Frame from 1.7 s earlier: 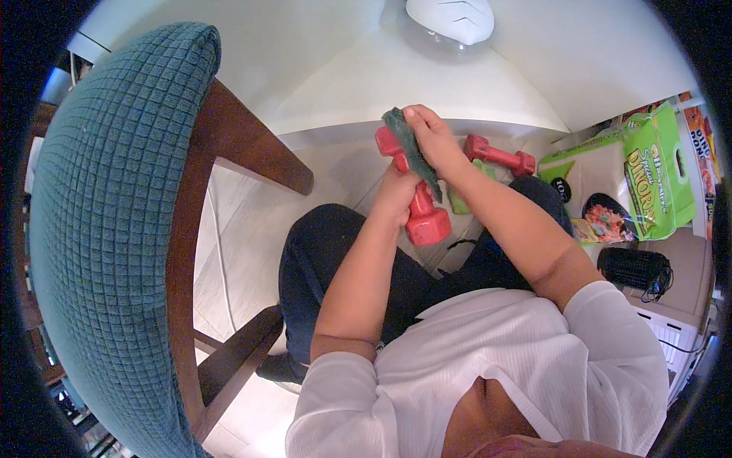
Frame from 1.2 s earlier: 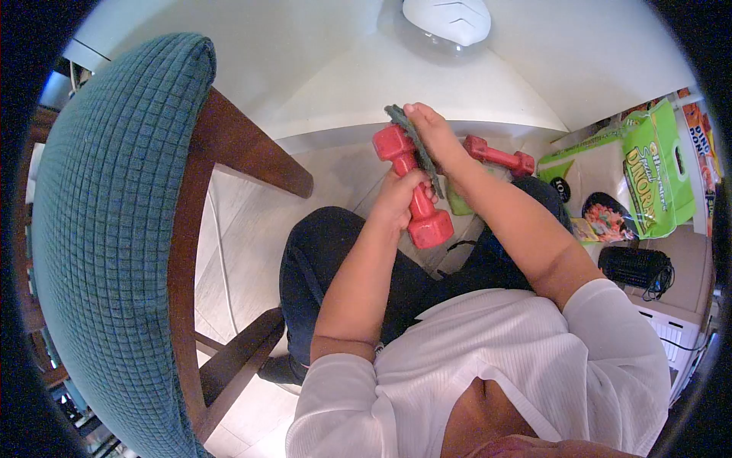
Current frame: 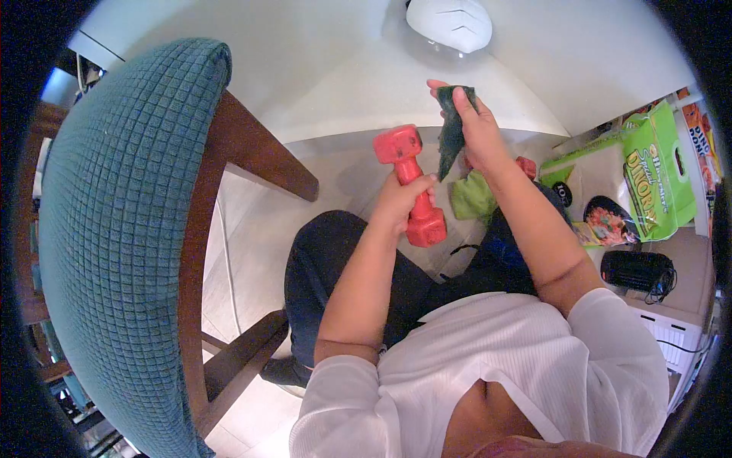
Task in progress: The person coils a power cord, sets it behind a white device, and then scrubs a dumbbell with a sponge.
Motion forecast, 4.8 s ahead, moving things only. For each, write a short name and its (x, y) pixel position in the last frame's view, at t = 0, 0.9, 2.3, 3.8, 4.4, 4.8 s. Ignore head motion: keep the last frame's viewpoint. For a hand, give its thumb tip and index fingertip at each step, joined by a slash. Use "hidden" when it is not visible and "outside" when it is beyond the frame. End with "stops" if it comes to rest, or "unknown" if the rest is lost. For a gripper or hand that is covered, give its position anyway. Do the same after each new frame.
dark green scouring sponge: (452, 124) (425, 165) (426, 169) (405, 150) (435, 136) (413, 160)
right hand: (455, 91)/(432, 94) (410, 156)/(398, 136) (412, 159)/(401, 140) (398, 136)/(409, 124) (438, 102)/(430, 119) (406, 125)/(409, 131)

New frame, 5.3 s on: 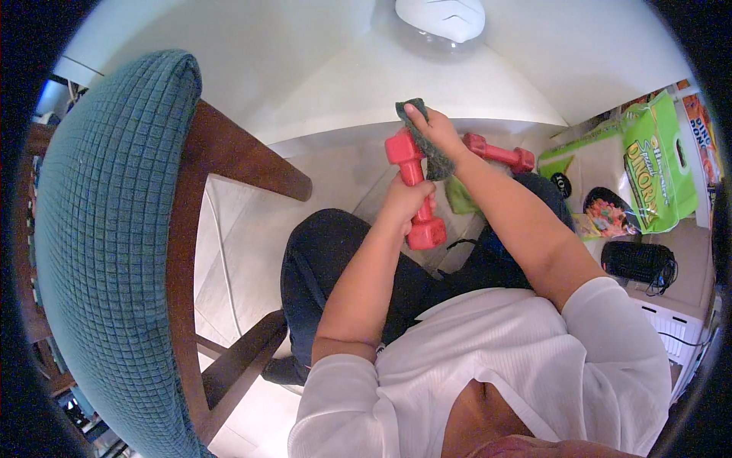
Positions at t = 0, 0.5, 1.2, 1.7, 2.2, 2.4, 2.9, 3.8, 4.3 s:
dark green scouring sponge: (426, 141) (413, 159) (456, 125) (415, 151) (455, 131) (438, 154) (420, 155) (415, 151) (432, 120)
right hand: (406, 107)/(409, 118) (395, 133)/(403, 134) (444, 84)/(422, 99) (400, 124)/(408, 128) (444, 107)/(441, 113) (423, 143)/(420, 126) (403, 142)/(401, 129) (402, 145)/(399, 131) (432, 92)/(437, 95)

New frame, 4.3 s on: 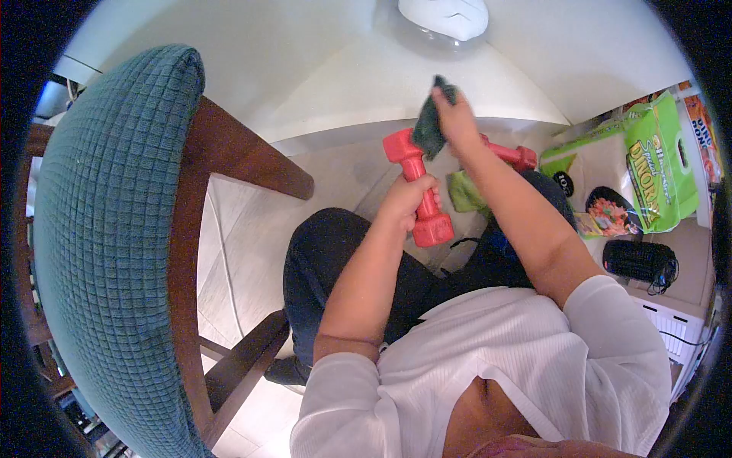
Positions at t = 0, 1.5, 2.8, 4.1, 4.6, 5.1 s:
dark green scouring sponge: (433, 119) (431, 151) (415, 147) (421, 142) (436, 140) (418, 128)
right hand: (433, 91)/(438, 94) (421, 141)/(412, 132) (411, 116)/(419, 116) (409, 116)/(416, 113) (424, 140)/(417, 121) (412, 116)/(418, 112)

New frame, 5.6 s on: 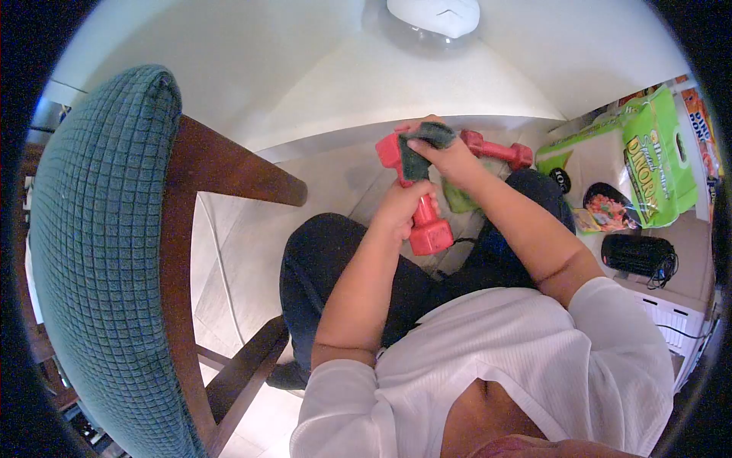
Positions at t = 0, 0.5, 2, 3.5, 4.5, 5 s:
red dumbbell: (415, 195) (420, 192) (421, 208) (408, 203) stops
dark green scouring sponge: (421, 148) (433, 119) (423, 172) (403, 161) (420, 154) (405, 156)
right hand: (408, 142)/(408, 132) (422, 118)/(425, 114) (413, 155)/(409, 125) (395, 154)/(400, 141) (407, 161)/(406, 148) (400, 157)/(405, 145)

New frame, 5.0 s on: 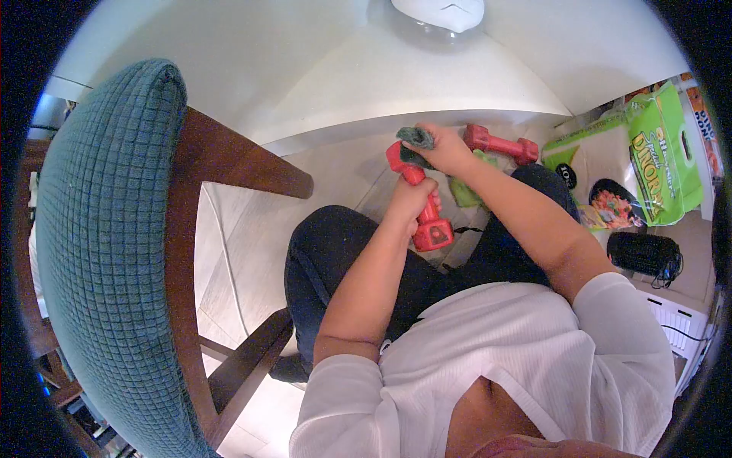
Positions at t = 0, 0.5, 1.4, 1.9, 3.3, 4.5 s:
dark green scouring sponge: (415, 145) (429, 129) (401, 144) (420, 114) (457, 133) (422, 144)
right hand: (410, 146)/(415, 135) (417, 137)/(418, 127) (409, 152)/(406, 136) (416, 119)/(420, 110) (439, 143)/(434, 123) (421, 144)/(420, 123)

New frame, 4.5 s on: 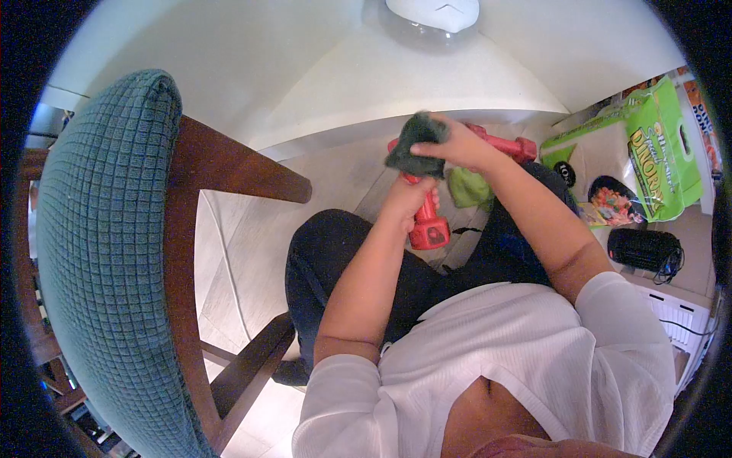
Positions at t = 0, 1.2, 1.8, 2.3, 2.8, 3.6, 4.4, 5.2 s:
dark green scouring sponge: (417, 145) (421, 140) (397, 144) (429, 124) (406, 139) (414, 141) (405, 133) (409, 146)
right hand: (417, 146)/(415, 124) (416, 138)/(412, 126) (402, 149)/(401, 125) (420, 122)/(414, 119) (405, 148)/(412, 122) (409, 148)/(405, 135) (410, 140)/(412, 113) (405, 156)/(406, 129)

